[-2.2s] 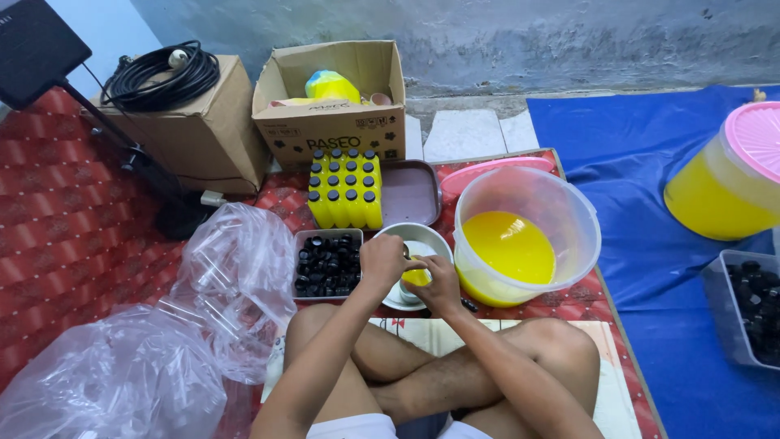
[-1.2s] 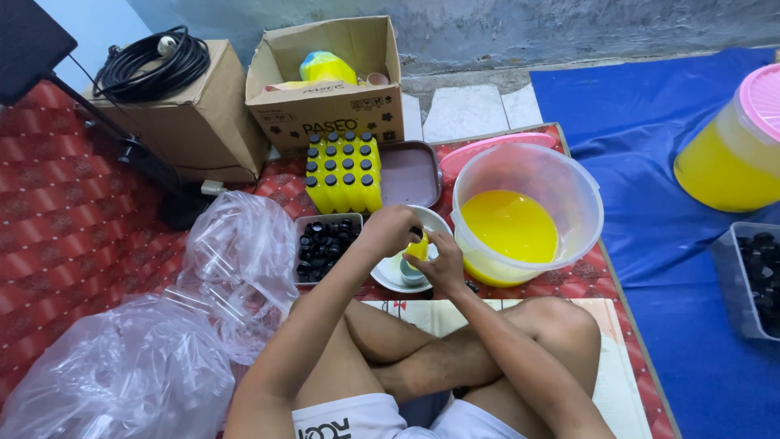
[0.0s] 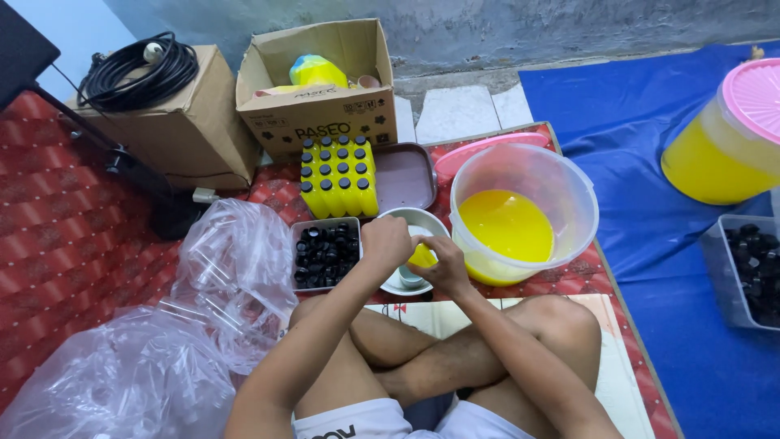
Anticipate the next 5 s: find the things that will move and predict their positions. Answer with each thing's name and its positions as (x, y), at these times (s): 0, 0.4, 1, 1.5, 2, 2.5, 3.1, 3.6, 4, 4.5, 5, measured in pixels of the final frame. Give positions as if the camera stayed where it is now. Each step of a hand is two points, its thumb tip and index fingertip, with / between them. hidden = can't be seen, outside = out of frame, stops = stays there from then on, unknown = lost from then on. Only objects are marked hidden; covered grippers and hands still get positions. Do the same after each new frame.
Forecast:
left hand: (421, 239)/(396, 237) (416, 250)/(398, 248) (399, 259)/(404, 243) (420, 236)/(400, 239) (417, 250)/(407, 246) (396, 254)/(404, 246) (416, 241)/(391, 258) (411, 266)/(396, 266) (411, 255)/(404, 245) (416, 265)/(409, 252) (410, 233)/(402, 270)
right hand: (405, 263)/(418, 238) (405, 265)/(416, 240) (398, 267)/(410, 243) (404, 263)/(417, 240) (407, 267)/(412, 247) (402, 269)/(405, 248) (402, 261)/(412, 237) (403, 269)/(412, 244) (404, 267)/(410, 243) (408, 268)/(420, 247) (401, 262)/(413, 240)

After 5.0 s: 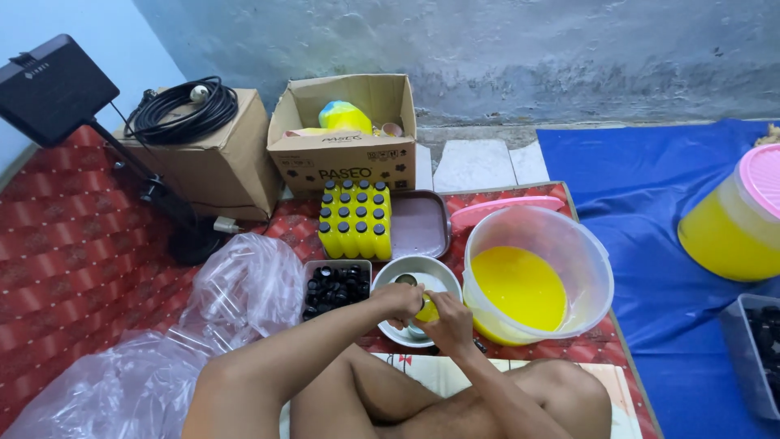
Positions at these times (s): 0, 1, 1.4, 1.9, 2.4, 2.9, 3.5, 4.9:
small bottle of yellow liquid with black cap: (425, 310) (422, 315) (422, 313) (419, 210) (410, 206) (402, 203) stops
metal ladle with black handle: (409, 284) (409, 284) (409, 284) (409, 284) (409, 284) (409, 284) (409, 284) (426, 307)
left hand: (424, 286)/(413, 323) (434, 298)/(409, 291) (442, 295)/(421, 285) (430, 206)/(415, 193) (413, 197)/(414, 189) (401, 193)/(401, 187) (398, 184)/(401, 192) (371, 311)/(360, 297)
right hand: (412, 313)/(426, 292) (407, 313)/(415, 290) (415, 311)/(420, 291) (401, 290)/(434, 250) (395, 290)/(413, 260) (401, 296)/(405, 276) (404, 289)/(408, 272) (454, 335)/(461, 320)

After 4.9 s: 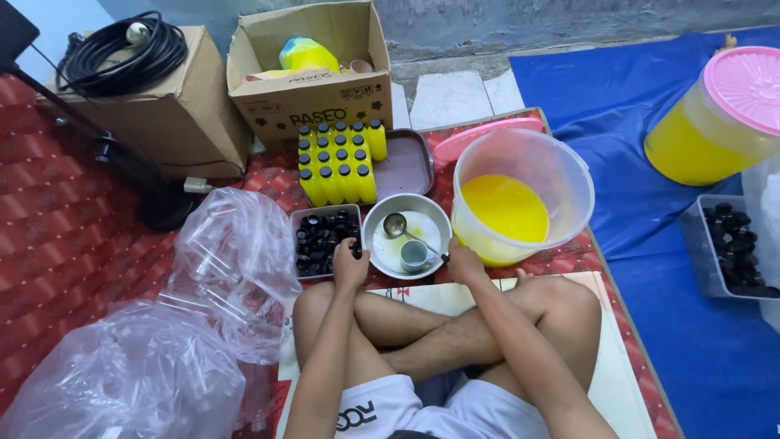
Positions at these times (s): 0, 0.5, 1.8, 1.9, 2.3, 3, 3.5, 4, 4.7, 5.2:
metal ladle with black handle: (419, 241) (422, 225) (527, 170) (526, 170) (505, 198) (503, 187) (502, 212) (507, 186) (500, 197) (505, 183)
left hand: (367, 250)/(355, 239) (366, 254)/(357, 240) (382, 262)/(373, 247) (381, 262)/(372, 246) (383, 259)/(375, 250) (384, 261)/(378, 251) stops
right hand: (449, 263)/(454, 249) (436, 240)/(433, 235) (545, 156)/(545, 158) (535, 159)/(536, 159) (501, 187)/(506, 189) (506, 173)/(511, 174) (500, 181)/(515, 201) (504, 180)/(506, 179) (509, 171)/(516, 186) (499, 185)/(502, 188)

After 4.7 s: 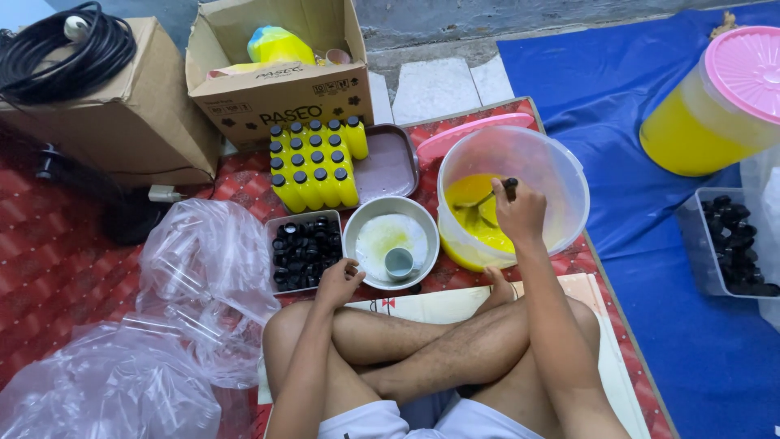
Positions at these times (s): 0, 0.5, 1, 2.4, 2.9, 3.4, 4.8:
metal ladle with black handle: (485, 200) (490, 184) (485, 203) (496, 197) (497, 221) (502, 213) (494, 205)
left hand: (363, 274)/(357, 265) (363, 273)/(357, 265) (363, 275)/(357, 266) (363, 273)/(357, 265) (363, 271)/(356, 263) (378, 295)/(366, 273) (375, 250)/(363, 232)
right hand: (493, 175)/(501, 190) (482, 190)/(486, 192) (495, 174)/(500, 192) (482, 192)/(487, 192) (497, 198)/(507, 211) (505, 186)/(514, 200) (490, 201)/(491, 200)

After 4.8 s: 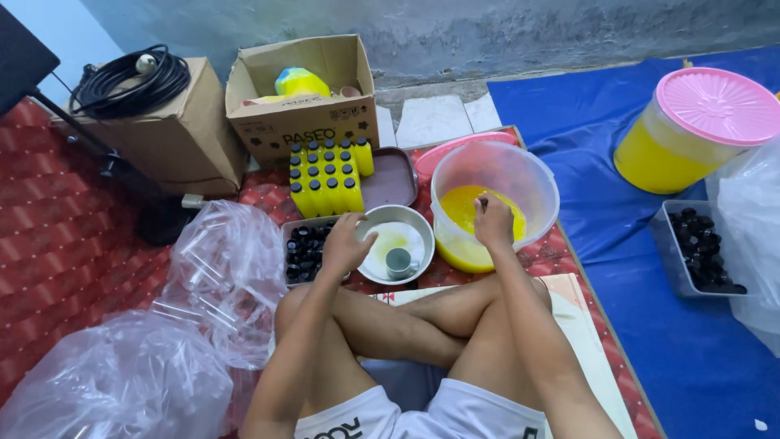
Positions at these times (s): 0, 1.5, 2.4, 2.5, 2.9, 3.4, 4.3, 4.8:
metal ladle with black handle: (480, 204) (488, 192) (475, 185) (463, 190) (485, 206) (473, 203) (400, 241) (399, 243)
left hand: (377, 234)/(368, 220) (344, 269)/(330, 258) (342, 257)/(332, 254) (342, 258)/(332, 253) (341, 258)/(331, 251) (343, 264)/(337, 259) (319, 241)/(302, 231) (235, 320)/(211, 306)
right hand: (477, 199)/(478, 200) (485, 187)/(487, 190) (482, 201)/(479, 200) (478, 207)/(473, 208) (531, 211)/(525, 216) (529, 213)/(531, 214) (418, 241)/(418, 241) (428, 262)/(430, 251)

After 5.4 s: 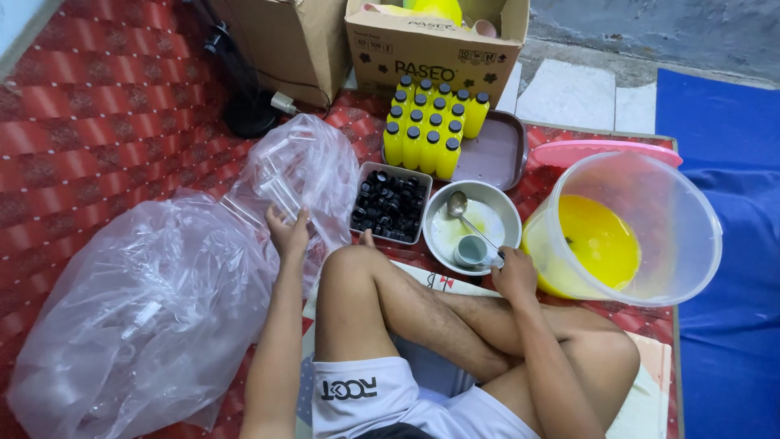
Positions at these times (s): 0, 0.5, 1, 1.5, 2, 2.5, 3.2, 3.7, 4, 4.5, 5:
small pale blue cup: (472, 251) (472, 251) (472, 251) (472, 251) (472, 251) (472, 251) (472, 251) (463, 247) (464, 245) (479, 220) (608, 195)
empty clear plastic bottle: (286, 313) (286, 313) (286, 313) (286, 313) (286, 313) (286, 313) (276, 311) (272, 313) (284, 306) (321, 238) (459, 200)
empty clear plastic bottle: (284, 201) (314, 197) (319, 194) (288, 207) (301, 265) hidden hidden hidden hidden hidden hidden
left hand: (305, 208)/(273, 202) (315, 179)/(302, 174) (307, 171)/(316, 171) (281, 188)/(252, 194) (311, 293)/(295, 278) (294, 322)/(271, 307) (294, 321)/(259, 330) (285, 309)/(277, 316) (307, 317)/(278, 313) (320, 251)/(284, 236) (468, 212)/(445, 189)
right hand: (493, 267)/(501, 249) (487, 265)/(495, 250) (487, 264)/(494, 251) (485, 266)/(492, 253) (485, 266)/(492, 253) (486, 266)/(491, 252) (481, 266)/(485, 244) (476, 266)/(480, 251) (475, 265)/(479, 259) (492, 240)/(488, 242) (620, 199)/(617, 205)

